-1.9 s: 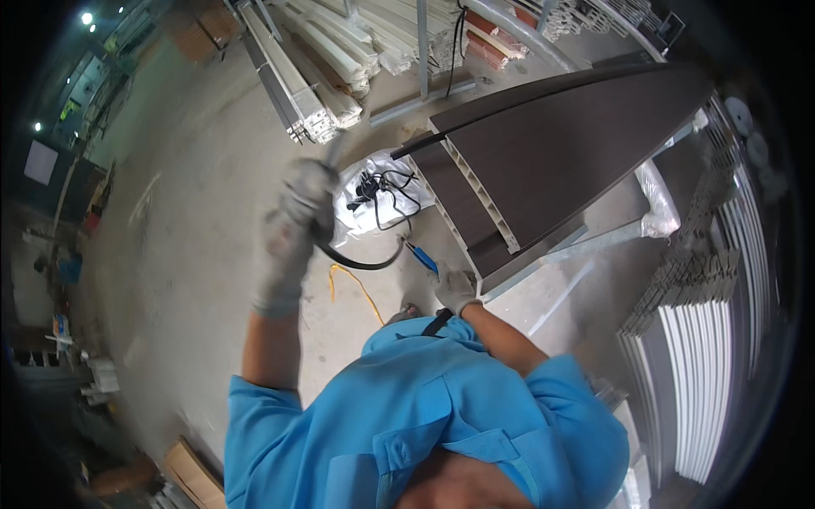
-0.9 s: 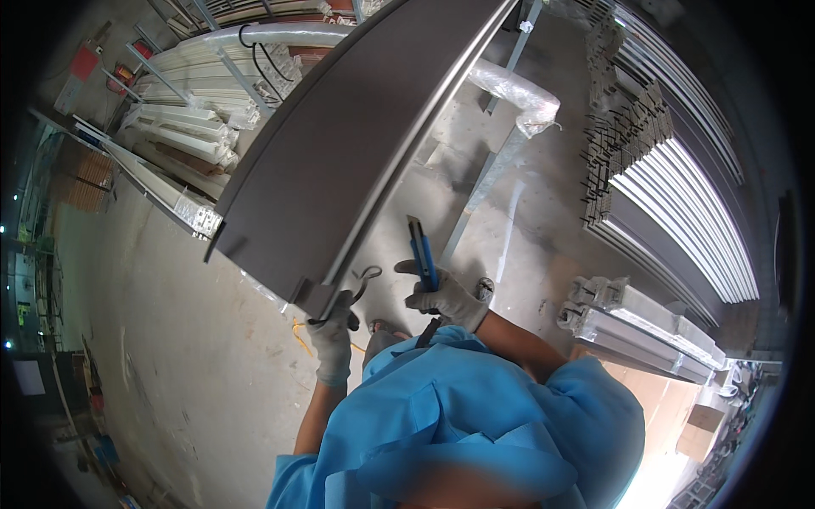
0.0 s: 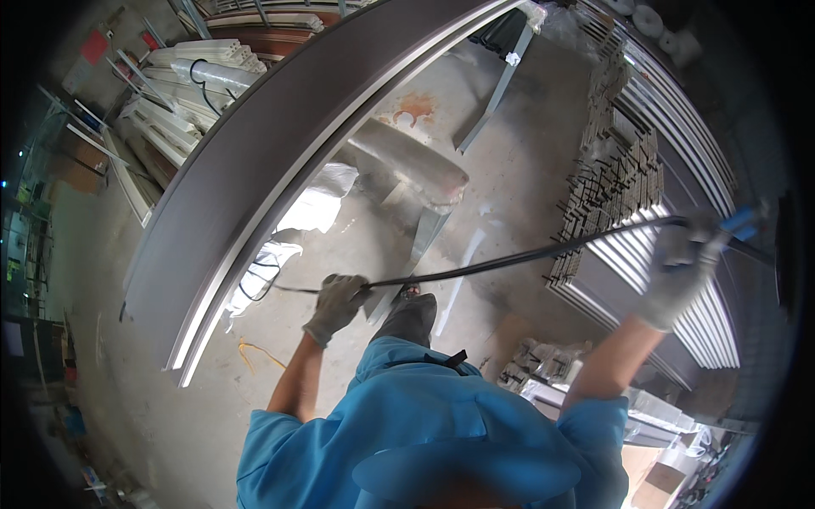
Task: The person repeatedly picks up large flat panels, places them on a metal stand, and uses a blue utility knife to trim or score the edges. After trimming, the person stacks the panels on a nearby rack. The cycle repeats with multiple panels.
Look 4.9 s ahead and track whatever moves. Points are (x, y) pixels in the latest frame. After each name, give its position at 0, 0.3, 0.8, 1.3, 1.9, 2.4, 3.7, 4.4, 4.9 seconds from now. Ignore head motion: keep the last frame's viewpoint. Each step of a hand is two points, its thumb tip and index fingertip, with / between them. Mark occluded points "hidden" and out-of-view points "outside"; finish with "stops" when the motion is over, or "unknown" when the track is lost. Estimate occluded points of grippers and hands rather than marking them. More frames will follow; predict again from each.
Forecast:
blue utility knife: (739, 223) (759, 164) (601, 79) (624, 129) (636, 140) (611, 124) (672, 176) stops
long black rubber strip: (497, 263) (525, 112) (544, 152) (340, 193) (349, 220) (352, 240) stops
left hand: (373, 293)/(366, 286) (420, 178)/(427, 187) (403, 139)/(401, 138) (330, 167)/(325, 168) (345, 186)/(338, 179) (409, 178)/(403, 172) (326, 53)/(320, 42) (355, 18)/(338, 23) (344, 24)/(326, 47)

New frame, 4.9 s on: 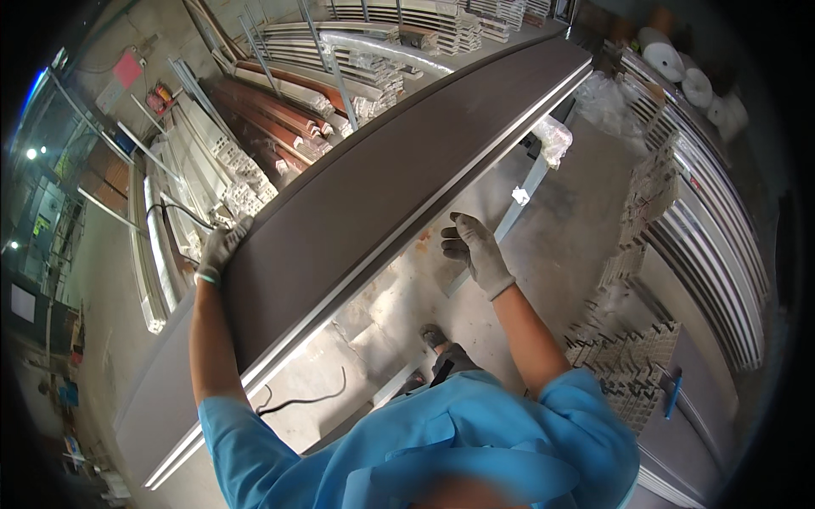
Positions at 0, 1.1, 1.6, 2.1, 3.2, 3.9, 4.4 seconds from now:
long dark brown panel: (357, 204) (439, 242) (454, 399) (518, 506) outside outside outside
left hand: (248, 221)/(240, 242) (290, 396)/(244, 378) outside/(257, 492) outside outside outside outside
right hand: (462, 217)/(450, 217) (514, 213)/(477, 202) (558, 323)/(519, 291) (604, 452)/(580, 415) outside outside/(635, 507) outside

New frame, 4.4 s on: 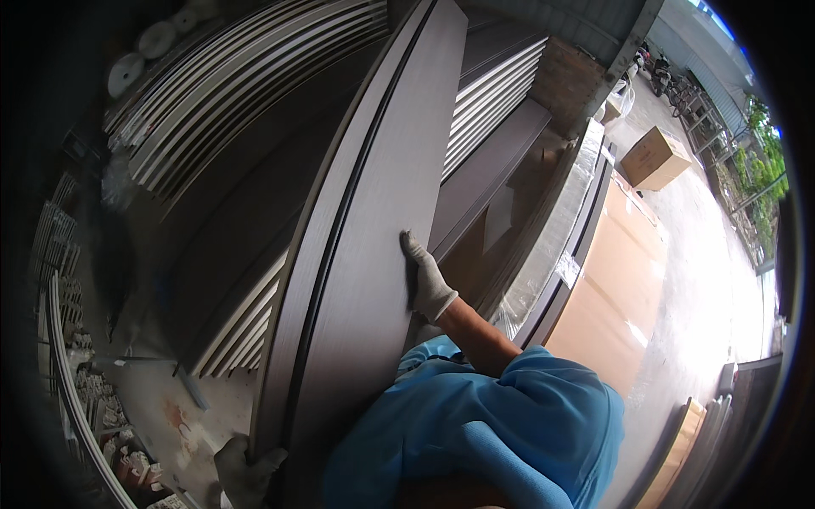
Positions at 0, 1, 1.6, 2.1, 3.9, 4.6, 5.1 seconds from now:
long dark brown panel: (357, 267) (461, 215) (475, 181) (471, 190) (444, 232) (401, 283) (401, 283)
left hand: (281, 453)/(264, 448) (397, 261)/(360, 266) (442, 197)/(408, 206) (438, 188)/(417, 200) (414, 251)/(409, 256) (420, 277)/(419, 283) (332, 353)/(336, 356)
right hand: (405, 229)/(381, 241) (510, 199)/(496, 204) (516, 168)/(507, 180) (507, 171)/(501, 186) (474, 219)/(483, 233) (470, 225)/(476, 229) (490, 281)/(494, 282)

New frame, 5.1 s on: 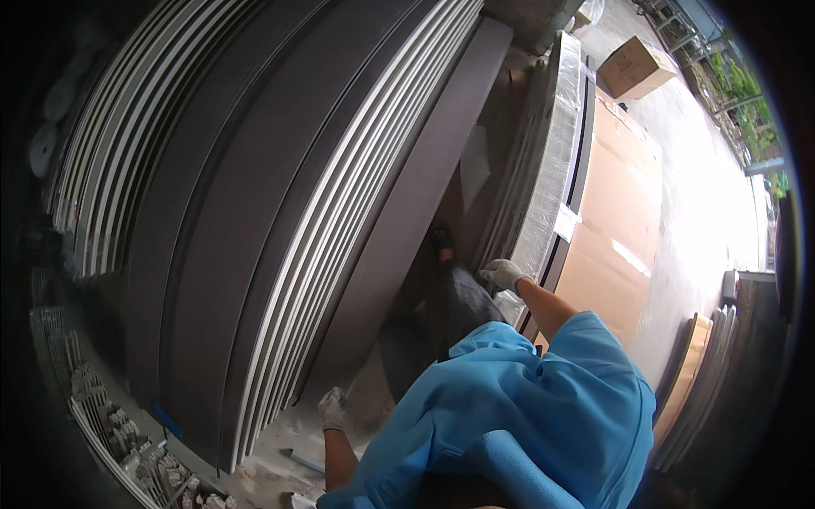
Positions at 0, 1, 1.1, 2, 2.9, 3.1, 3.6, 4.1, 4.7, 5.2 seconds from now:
long black rubber strip: hidden outside outside outside outside outside outside outside outside (236, 482)
left hand: (334, 384)/(339, 385) (433, 443)/(437, 437) (424, 461)/(426, 455) (470, 483)/(472, 476) outside/(393, 508) outside outside outside outside outside
right hand: (480, 273)/(484, 270) (327, 334)/(327, 328) (308, 378)/(302, 371) (232, 428)/(231, 418) (227, 460)/(226, 453) (224, 482)/(221, 476) (219, 505)/(216, 501) outside outside/(220, 507) (188, 466)/(180, 452)

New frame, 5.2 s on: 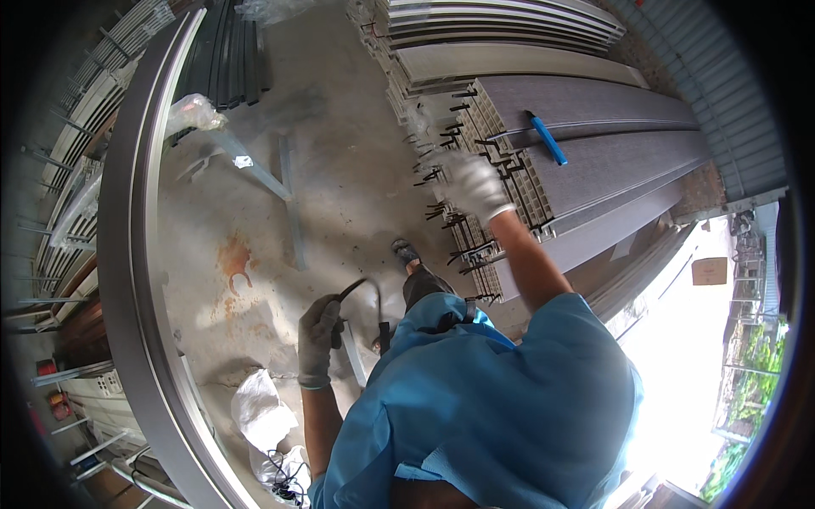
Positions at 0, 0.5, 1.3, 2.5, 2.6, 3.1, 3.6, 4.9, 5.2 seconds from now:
blue utility knife: (548, 139) (539, 112) (252, 7) (155, 41) (166, 23) outside (194, 3) stops
long black rubber strip: (353, 286) (311, 228) (147, 192) (152, 118) (158, 95) (196, 28) (190, 47) (191, 30) (189, 57)
left hand: (336, 303)/(339, 296) (309, 232)/(304, 217) (129, 207)/(116, 190) (134, 150)/(123, 136) (139, 115)/(131, 103) (187, 39)/(184, 33) (182, 47)/(180, 49) (191, 23)/(187, 24) (194, 45)/(180, 41)
right hand: (433, 192)/(440, 171) (539, 116)/(535, 109) (261, 2)/(259, 4) (150, 58)/(147, 57) (162, 36)/(161, 33) outside (192, 18)/(192, 18) stops

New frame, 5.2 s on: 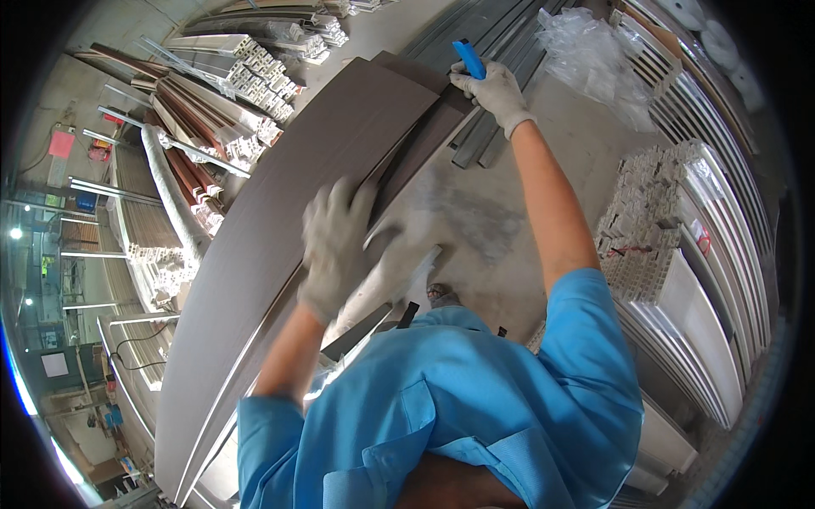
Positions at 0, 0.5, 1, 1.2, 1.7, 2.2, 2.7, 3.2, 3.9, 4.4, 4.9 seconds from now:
blue utility knife: (470, 61) (514, 55) (472, 103) (472, 98) (476, 95) (476, 95) (473, 100) (450, 124) (330, 262) (337, 251) (339, 248)
long black rubber strip: (395, 159) (345, 221) (336, 237) (335, 250) (331, 270) (330, 276) (322, 283) (326, 285) (289, 334) (245, 384) (244, 371)
left hand: (388, 227)/(372, 188) (283, 328)/(273, 317) (280, 329)/(274, 329) (281, 341)/(276, 331) (278, 349)/(275, 344) (276, 359)/(272, 350) (272, 352)/(265, 351) (279, 357)/(268, 361) (269, 381)/(274, 367) (226, 436)/(225, 434) (222, 420)/(214, 419)
right hand: (451, 79)/(455, 75) (492, 59)/(500, 61) (471, 110)/(486, 98) (471, 106)/(487, 93) (472, 103)/(489, 89) (472, 101)/(488, 87) (467, 106)/(483, 91) (447, 130)/(463, 122) (327, 270)/(343, 256) (335, 260)/(345, 239) (334, 255)/(348, 236)

